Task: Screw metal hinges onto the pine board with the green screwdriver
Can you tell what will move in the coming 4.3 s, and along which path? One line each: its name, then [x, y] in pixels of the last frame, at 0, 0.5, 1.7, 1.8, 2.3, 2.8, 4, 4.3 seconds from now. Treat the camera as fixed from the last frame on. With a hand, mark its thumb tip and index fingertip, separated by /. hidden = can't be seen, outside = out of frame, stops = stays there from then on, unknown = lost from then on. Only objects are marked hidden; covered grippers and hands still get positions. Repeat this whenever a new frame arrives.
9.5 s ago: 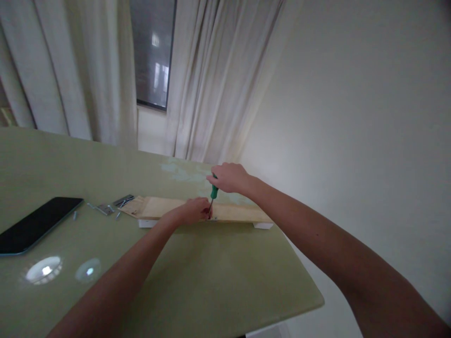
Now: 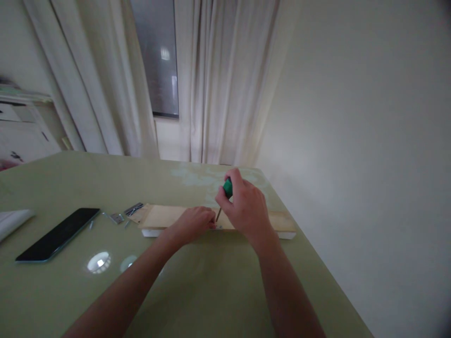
green-handled screwdriver: [225, 194] [232, 198] stops
right hand: [222, 187]/[225, 181] [231, 185]/[233, 181] [232, 187]/[235, 182] [232, 187]/[235, 183] [232, 187]/[236, 183] [230, 189]/[233, 185] [232, 187]/[235, 182] [232, 186]/[235, 182]

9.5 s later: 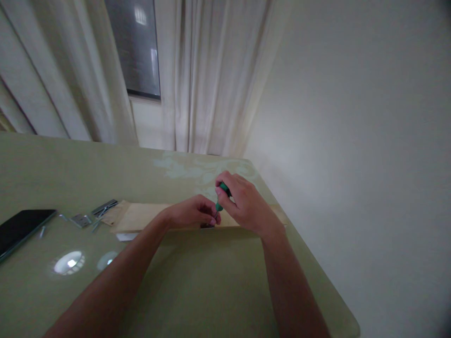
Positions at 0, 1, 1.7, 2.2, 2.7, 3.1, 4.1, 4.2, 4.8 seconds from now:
green-handled screwdriver: [221, 202] [219, 203] [223, 205] [222, 203] [219, 195] [221, 195] [220, 192] [222, 192] [221, 200]
left hand: [217, 224]/[217, 225] [225, 214]/[229, 209] [223, 219]/[219, 213] [219, 222]/[217, 221] [219, 218]/[217, 219] [218, 219]/[218, 221] [219, 222]/[216, 220] [220, 223]/[216, 219] [219, 220]/[224, 225]
right hand: [216, 189]/[215, 190] [218, 186]/[214, 180] [215, 187]/[221, 180] [215, 187]/[221, 185] [218, 191]/[211, 178] [214, 192]/[209, 174] [216, 190]/[211, 178] [218, 188]/[215, 174] [219, 184]/[214, 180]

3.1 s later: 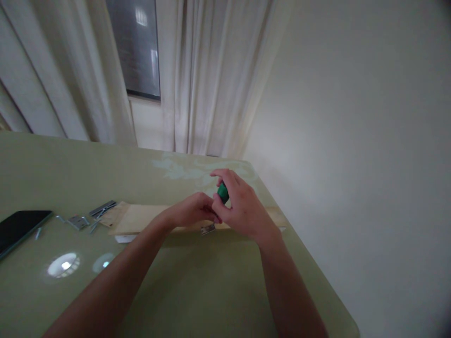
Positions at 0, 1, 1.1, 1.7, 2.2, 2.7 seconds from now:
right hand: [215, 194]/[210, 176] [217, 192]/[212, 180] [219, 190]/[216, 176] [220, 186]/[215, 182] [216, 189]/[211, 187] [216, 190]/[212, 188]

